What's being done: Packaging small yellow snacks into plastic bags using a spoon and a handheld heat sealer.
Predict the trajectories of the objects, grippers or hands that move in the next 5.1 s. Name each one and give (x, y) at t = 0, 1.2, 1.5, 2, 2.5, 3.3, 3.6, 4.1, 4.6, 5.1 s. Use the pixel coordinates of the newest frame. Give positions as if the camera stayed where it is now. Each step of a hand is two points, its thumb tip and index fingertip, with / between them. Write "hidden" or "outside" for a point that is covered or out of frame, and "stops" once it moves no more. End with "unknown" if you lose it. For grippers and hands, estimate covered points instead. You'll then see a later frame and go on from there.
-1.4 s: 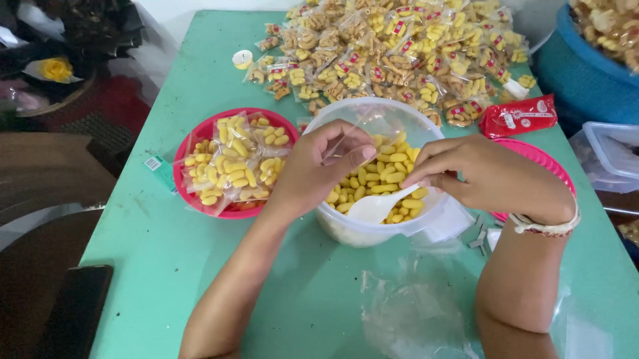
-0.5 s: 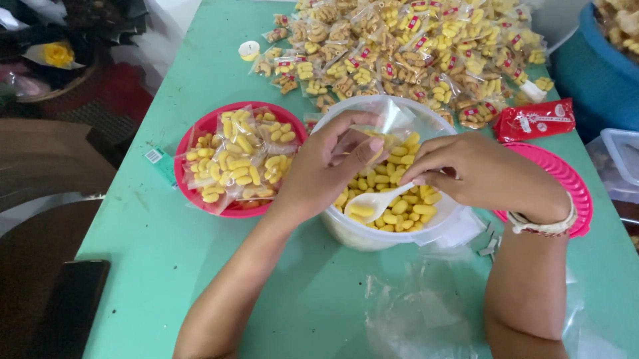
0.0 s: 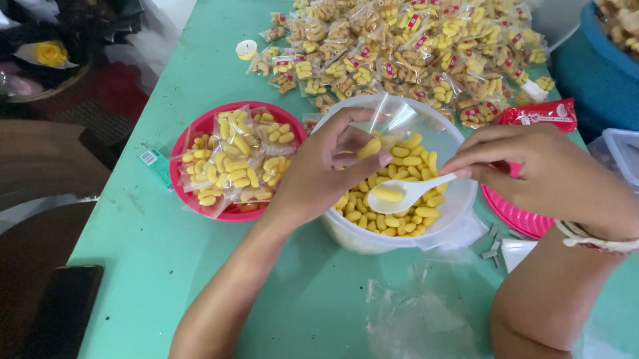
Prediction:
white plastic spoon: (423, 186) (465, 119) (463, 131) (469, 132) (453, 147) (488, 117) (442, 141) (388, 193) (386, 196) (383, 199)
small clear bag with yellow snacks: (381, 135) (395, 153) (393, 151) (391, 152) (390, 154) (386, 156) (384, 159) (386, 153) stops
left hand: (389, 156)/(382, 122) (399, 176)/(400, 143) (396, 175)/(393, 141) (396, 174)/(396, 143) (397, 173)/(400, 146) (397, 169)/(400, 149) (386, 165)/(400, 149) (401, 168)/(397, 147) stops
right hand: (466, 173)/(440, 174) (539, 110)/(512, 101) (564, 119)/(514, 115) (573, 122)/(535, 119) (533, 126)/(499, 130) (578, 127)/(551, 113) (478, 138)/(466, 129) (415, 175)/(402, 182) (414, 155)/(404, 155) (410, 181)/(391, 181)

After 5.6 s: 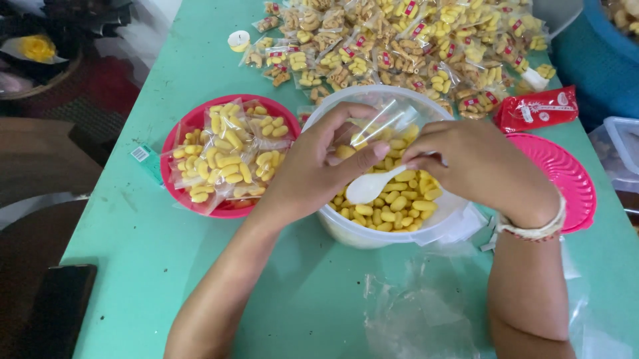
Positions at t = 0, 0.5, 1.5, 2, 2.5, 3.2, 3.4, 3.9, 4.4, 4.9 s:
white plastic spoon: (387, 177) (376, 197) (460, 179) (483, 131) (471, 110) (400, 172) (391, 176) (388, 174) (382, 198) (388, 195)
small clear bag with yellow snacks: (374, 132) (377, 138) (369, 141) (374, 149) (374, 148) (371, 146) stops
left hand: (382, 147)/(380, 123) (379, 141)/(391, 146) (385, 154)/(387, 138) (387, 169)/(386, 149) (386, 168)/(386, 149) (380, 155)/(383, 154) (383, 165)/(381, 149) (382, 164)/(380, 150) (381, 160)/(382, 149) (382, 158)/(380, 150)
right hand: (412, 161)/(402, 164) (399, 178)/(387, 186) (510, 159)/(487, 155) (562, 141)/(534, 119) (532, 99)/(518, 93) (420, 161)/(413, 161) (414, 159)/(396, 162) (411, 159)/(396, 162) (405, 181)/(391, 188) (419, 176)/(401, 177)

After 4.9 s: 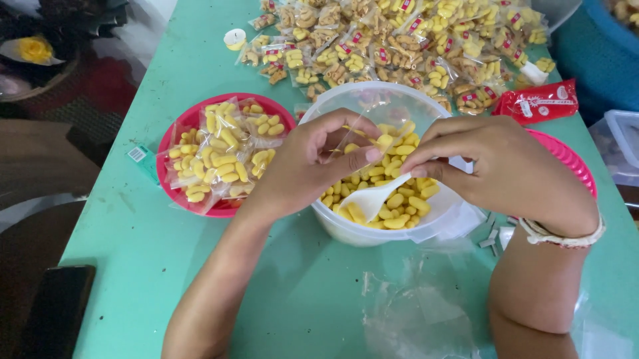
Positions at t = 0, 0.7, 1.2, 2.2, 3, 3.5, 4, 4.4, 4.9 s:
white plastic spoon: (386, 189) (391, 181) (424, 167) (468, 96) (463, 102) (449, 120) (466, 94) (400, 179) (396, 256)
small clear bag with yellow snacks: (367, 138) (367, 138) (368, 135) (371, 135) (375, 142) (372, 155) (370, 134) (356, 141) (376, 172)
left hand: (379, 152)/(378, 144) (379, 151)/(380, 144) (379, 153)/(378, 141) (380, 156)/(377, 143) (382, 154)/(379, 146) (383, 161)/(386, 155) (373, 146)/(376, 139) (364, 136)/(368, 134) (379, 152)/(392, 141)
right hand: (417, 169)/(400, 172) (420, 166)/(406, 162) (461, 150)/(445, 149) (519, 77)/(510, 73) (541, 68)/(505, 78) (518, 71)/(483, 96) (518, 63)/(505, 63) (414, 191)/(400, 165) (385, 171)/(390, 154)

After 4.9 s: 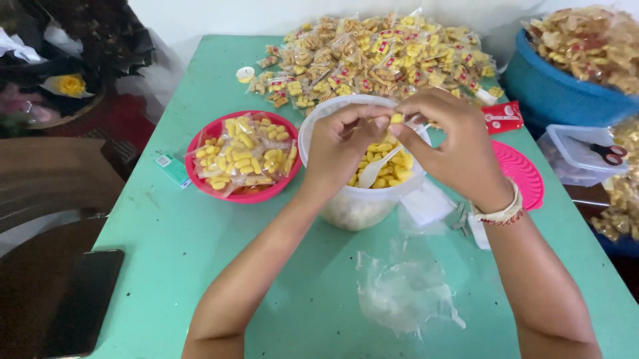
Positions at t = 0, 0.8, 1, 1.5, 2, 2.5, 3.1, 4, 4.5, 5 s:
small clear bag with yellow snacks: (383, 132) (405, 141) (401, 142) (399, 144) (395, 143) (400, 147) (399, 142) (408, 151) (403, 151) (410, 150)
yellow snack piece: (397, 119) (207, 323) stops
left hand: (385, 118)/(393, 115) (401, 136)/(405, 126) (401, 138)/(406, 125) (395, 135)/(399, 125) (390, 123)/(398, 120) (391, 125)/(406, 112) (393, 132)/(401, 109) (391, 131)/(407, 119) (388, 127)/(402, 132) (406, 135)/(406, 139)
right hand: (389, 126)/(392, 120) (407, 132)/(407, 124) (403, 134)/(405, 118) (401, 135)/(407, 116) (406, 128)/(412, 121) (414, 127)/(413, 113) (410, 130)/(414, 105) (426, 133)/(425, 123) (422, 142)/(419, 134) (421, 136)/(423, 130)

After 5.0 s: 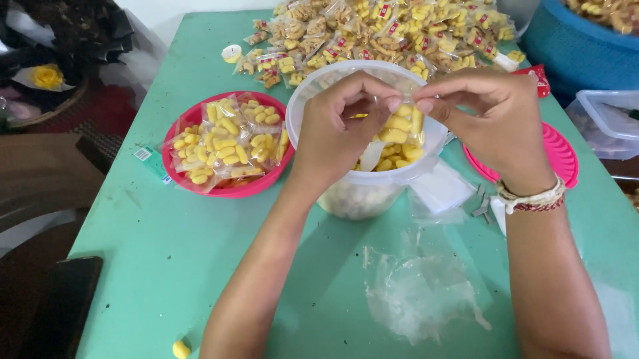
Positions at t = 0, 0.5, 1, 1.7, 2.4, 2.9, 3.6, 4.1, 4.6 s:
small clear bag with yellow snacks: (403, 122) (410, 123) (379, 104) (366, 97) (374, 105) (391, 115) (422, 92) (424, 82) (420, 83)
small teal stapler: (449, 137) (449, 137) (449, 137) (449, 135) (524, 63) (445, 123) (461, 93) (463, 89) (441, 137)
left hand: (396, 101)/(397, 107) (410, 100)/(399, 78) (400, 98)/(388, 86) (395, 102)/(387, 79) (407, 116)/(394, 71) (416, 125)/(410, 79) (418, 125)/(406, 84) (413, 117)/(401, 81) (410, 118)/(401, 81)
right hand: (416, 102)/(418, 94) (423, 107)/(425, 105) (409, 114)/(418, 120) (456, 146)/(438, 122) (530, 62)/(507, 42) (411, 140)/(434, 108) (450, 91)/(467, 100) (455, 86)/(468, 94) (422, 110)/(411, 109)

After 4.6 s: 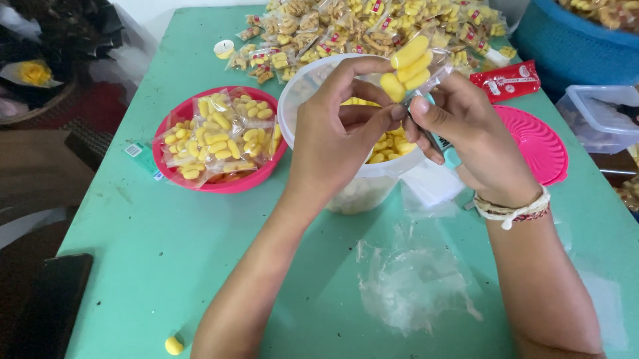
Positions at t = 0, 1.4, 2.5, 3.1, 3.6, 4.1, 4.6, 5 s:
white plastic spoon: (387, 107) (387, 107) (387, 107) (387, 107) (387, 107) (387, 107) (388, 118) (385, 123)
small clear bag with yellow snacks: (409, 70) (211, 100) hidden (215, 94) stops
small teal stapler: (433, 128) hidden hidden hidden hidden hidden (444, 115) (444, 115)
small empty clear bag: hidden hidden (436, 179) (446, 67) (401, 60) (397, 59) outside outside
left hand: (401, 109)/(392, 71) (204, 112)/(194, 85) (248, 97)/(238, 79) (432, 73)/outside (408, 35)/(409, 46) (400, 36)/(390, 50) outside outside
right hand: (413, 101)/(403, 100) (417, 140)/(421, 131) (439, 157)/(445, 151) (435, 81)/(457, 41) (400, 76)/(422, 41) (411, 86)/(408, 67) (427, 69)/(435, 60) (407, 93)/(421, 75)

